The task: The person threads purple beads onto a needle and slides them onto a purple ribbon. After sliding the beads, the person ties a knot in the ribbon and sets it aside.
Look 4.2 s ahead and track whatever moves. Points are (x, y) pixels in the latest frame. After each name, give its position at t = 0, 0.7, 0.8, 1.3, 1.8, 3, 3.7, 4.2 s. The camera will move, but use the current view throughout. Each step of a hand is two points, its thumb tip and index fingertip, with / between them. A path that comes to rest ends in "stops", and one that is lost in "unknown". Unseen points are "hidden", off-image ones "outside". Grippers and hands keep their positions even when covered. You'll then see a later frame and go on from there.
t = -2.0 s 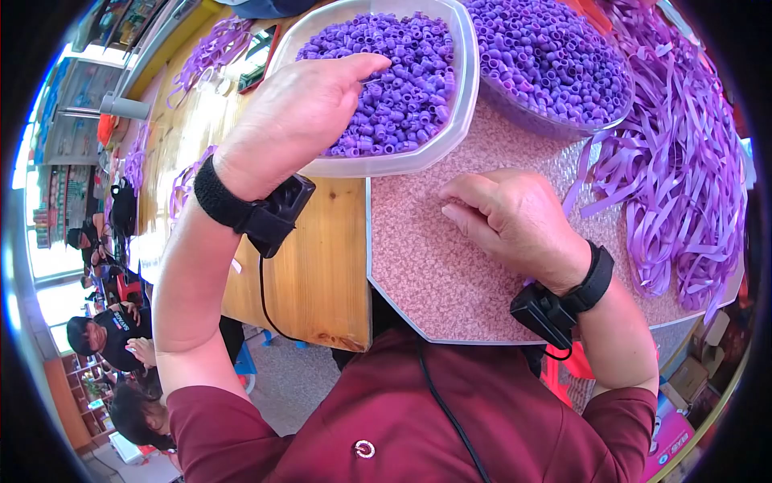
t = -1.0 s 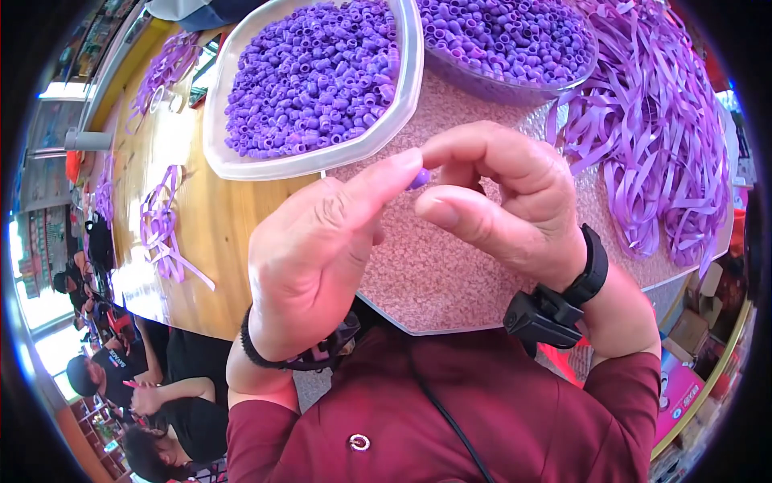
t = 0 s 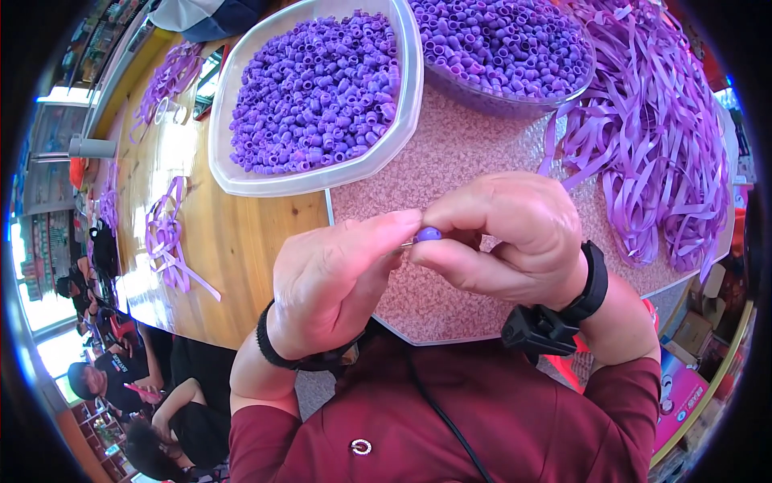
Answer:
thin metal needle: (408, 244) hidden hidden hidden hidden hidden (415, 197) (412, 193)
purple bead: (428, 235) (414, 245) (413, 240) (446, 229) (447, 232) (397, 204) (405, 208) hidden
purple bead: hidden hidden hidden hidden hidden (446, 125) (426, 176) (415, 183)
left hand: (389, 249)/(409, 209) (389, 252)/(419, 214) (386, 249)/(412, 213) (412, 242)/(444, 215) (412, 250)/(449, 220) (376, 221)/(394, 189) (369, 216)/(391, 189) (367, 219)/(385, 181)
right hand: (418, 252)/(427, 230) (421, 261)/(426, 231) (453, 190)/(453, 162) (488, 46)/(485, 23) (486, 35)/(485, 22) (464, 110)/(446, 110) (441, 155)/(423, 155) (430, 163)/(415, 161)

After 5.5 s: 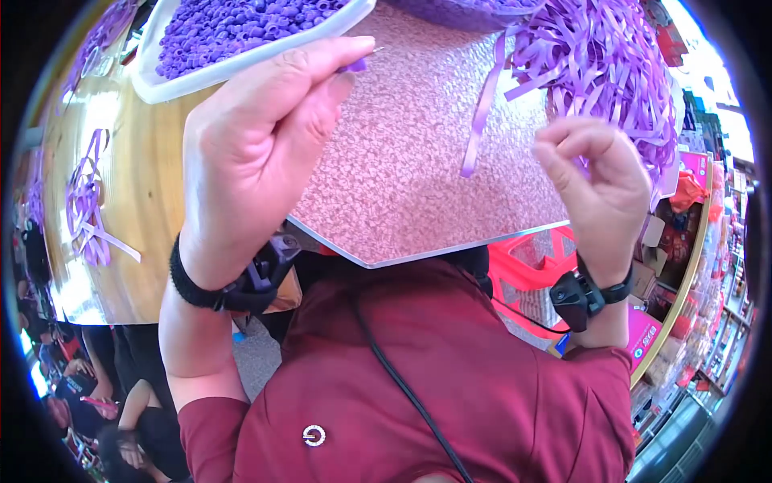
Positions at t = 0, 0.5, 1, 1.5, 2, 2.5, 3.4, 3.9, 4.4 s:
thin metal needle: (374, 51) (483, 204) (488, 189) (483, 184) (464, 166) (466, 178) (441, 151) (441, 152) (429, 110)
purple bead: (344, 69) (457, 213) hidden hidden hidden (444, 187) hidden hidden (392, 125)
purple bead: (357, 65) (464, 213) (461, 202) (458, 198) (462, 192) (466, 186) (429, 159) (429, 160) (408, 123)
purple satin ribbon: (484, 106) (484, 106) (484, 106) (484, 106) (484, 106) (484, 106) (484, 106) (487, 153) (476, 84)
left hand: (339, 83)/(359, 43) (416, 218)/(457, 184) (408, 206)/(460, 165) (410, 204)/(459, 165) (386, 195)/(436, 154) (402, 193)/(454, 159) (390, 172)/(434, 135) (396, 168)/(439, 135) (368, 139)/(408, 98)
right hand: (547, 153)/(563, 152) (574, 207)/(539, 192) (530, 227)/(501, 203) (515, 224)/(494, 196) (521, 233)/(493, 203) (534, 180)/(487, 147) (519, 183)/(532, 142) (480, 252)/(472, 241) (502, 57)/(462, 41)

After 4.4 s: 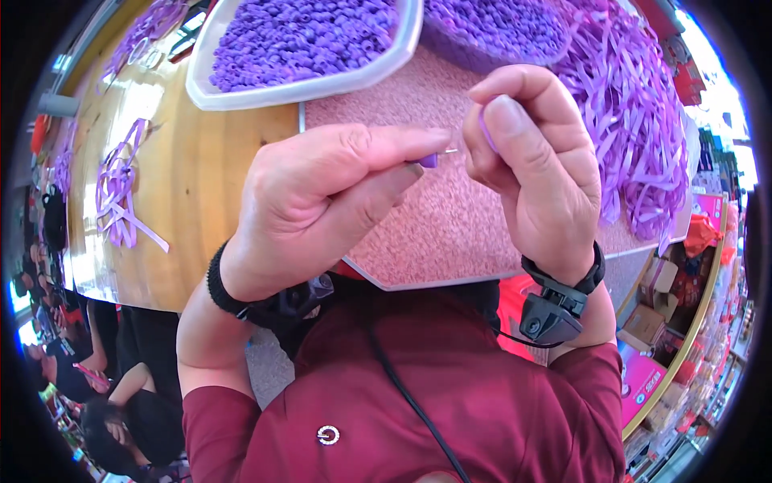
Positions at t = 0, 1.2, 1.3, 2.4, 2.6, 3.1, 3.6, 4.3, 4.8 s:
thin metal needle: (448, 151) (414, 132) (414, 131) (412, 134) (359, 151) (338, 157) (348, 191) (365, 241) (366, 252)
purple bead: (416, 161) (390, 143) (390, 142) (391, 139) (391, 138) (395, 144) (387, 182) (376, 237) (377, 250)
purple bead: (429, 161) (403, 140) (404, 140) (404, 138) (408, 131) (415, 138) (402, 156) (385, 233) (397, 242)
purple satin ribbon: (487, 130) (371, 79) (371, 78) (359, 92) (373, 83) (386, 75) (446, 57) (484, 129) (487, 137)
left hand: (395, 171)/(431, 139) (371, 156)/(406, 116) (371, 155)/(407, 117) (370, 156)/(395, 123) (372, 154)/(371, 139) (370, 159)/(354, 160) (377, 171)/(360, 174) (358, 238)/(337, 266) (350, 265)/(330, 272)
right hand: (508, 110)/(478, 94) (442, 140)/(444, 108) (441, 140)/(443, 106) (429, 146)/(431, 130) (432, 148)/(433, 127) (427, 160)/(427, 130) (405, 174)/(394, 156) (386, 257)/(374, 228) (390, 278)/(383, 242)

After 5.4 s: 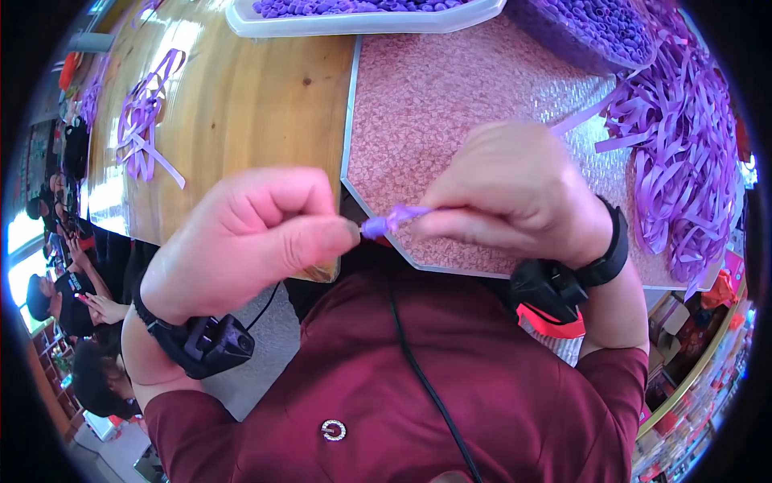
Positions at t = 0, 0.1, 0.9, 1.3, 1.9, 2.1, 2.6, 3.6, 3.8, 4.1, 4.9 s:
thin metal needle: (359, 231) (363, 232) (385, 238) (393, 241) (193, 210) (199, 227) (323, 188) hidden hidden hidden outside
purple bead: (373, 228) (355, 206) (421, 235) hidden hidden hidden (468, 157) hidden hidden hidden hidden
purple bead: (386, 225) (367, 203) (437, 236) hidden hidden hidden (489, 161) hidden hidden hidden hidden
purple satin ribbon: (410, 214) (421, 196) (571, 132) (578, 149) (308, 136) (298, 143) (393, 174) (247, 19) (143, 91) (68, 106) hidden
left hand: (343, 224)/(320, 248) (338, 212)/(315, 236) (379, 242)/(363, 243) (366, 239)/(344, 247) (178, 212)/(177, 226) (179, 232)/(184, 241) (295, 199)/(291, 208) unknown
right hand: (435, 236)/(444, 206) (444, 222)/(450, 192) (424, 278)/(413, 215) (419, 256)/(426, 234) (509, 90)/(507, 93) (500, 100)/(499, 103) (443, 181)/(434, 117) (565, 29)/(555, 19) (574, 31)/(565, 20) (538, 43)/(534, 39) (492, 68)/(497, 58)

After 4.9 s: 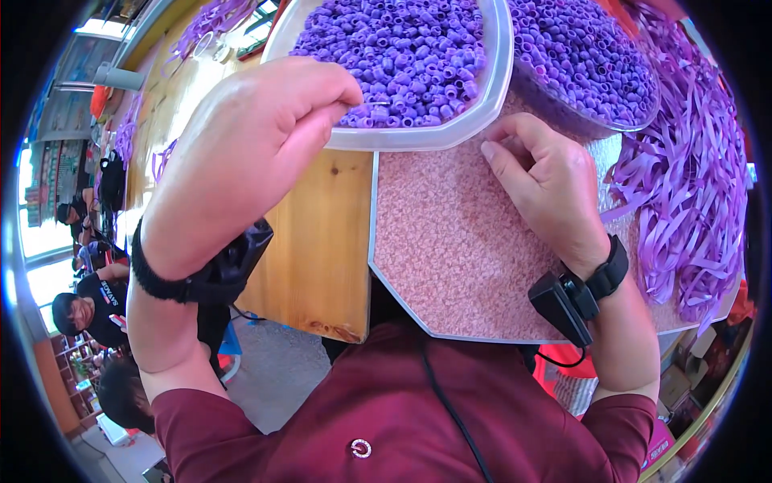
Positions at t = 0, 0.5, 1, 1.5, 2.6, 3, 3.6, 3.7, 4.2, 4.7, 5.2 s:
thin metal needle: (373, 103) (382, 106) (383, 104) (389, 95) (446, 165) (471, 201) (473, 209) (474, 211) (475, 218) (478, 222) (469, 205)
purple bead: hidden hidden hidden hidden (500, 165) (496, 203) (493, 202) (494, 202) (497, 214) (500, 215) (491, 203)
left hand: (327, 105)/(343, 94) (334, 108)/(355, 96) (344, 104)/(358, 95) (350, 98)/(381, 81) (436, 191)/(474, 155) (427, 212)/(440, 196) (426, 212)/(449, 194) (423, 217)/(456, 193) (444, 222)/(483, 200) (444, 228)/(489, 207) (437, 212)/(480, 177)
right hand: (499, 150)/(505, 137) (496, 151)/(503, 140) (498, 151)/(503, 138) (497, 148)/(503, 138) (489, 192)/(493, 139) (497, 220)/(484, 178) (503, 220)/(486, 191) (502, 215)/(486, 188) (596, 83)/(603, 70) (586, 74)/(586, 59) (601, 128)/(566, 99)

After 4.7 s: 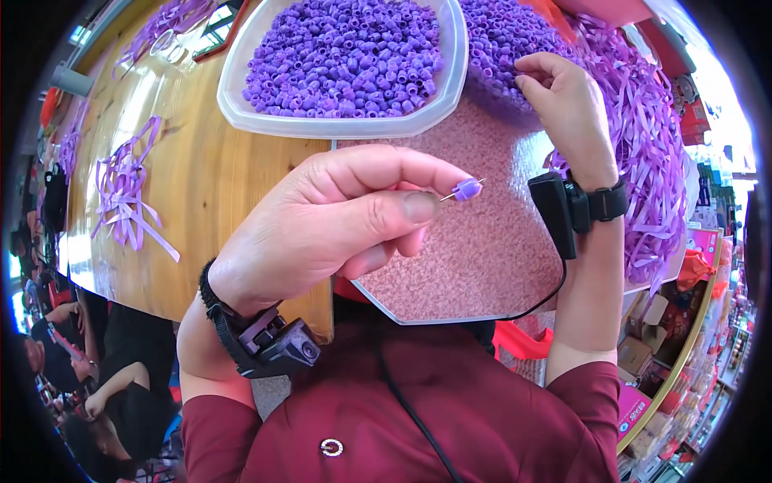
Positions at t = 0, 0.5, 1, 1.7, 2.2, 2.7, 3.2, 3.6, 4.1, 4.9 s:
thin metal needle: (448, 197) (442, 179) (474, 165) (466, 164) (455, 159) (444, 155) hidden hidden hidden (376, 161)
purple bead: (467, 190) (462, 176) (461, 170) (455, 168) (440, 167) (425, 165) (428, 165) (426, 169) (429, 172) (355, 172)
purple bead: hidden (532, 113) (483, 153) (477, 157) (454, 177) (432, 164) (434, 166) (432, 168) (435, 172) (362, 171)
purple satin ribbon: hidden hidden hidden hidden hidden (562, 190) (556, 197) (521, 231) (537, 225) (406, 154)
left hand: (419, 203)/(454, 185) (414, 188)/(451, 155) (407, 189)/(440, 156) (409, 181)/(435, 154) (406, 188)/(444, 157) (404, 174)/(432, 146) (412, 173)/(435, 150) (410, 173)/(434, 157) (411, 178)/(438, 157) (324, 181)/(354, 154)
right hand: (526, 76)/(526, 64) (547, 114)/(516, 93) (502, 150)/(475, 132) (496, 157)/(475, 139) (457, 186)/(453, 164) (535, 264)/(551, 224) (564, 225)/(572, 194) (481, 325)/(489, 283) (503, 305)/(502, 300) (413, 158)/(412, 142)

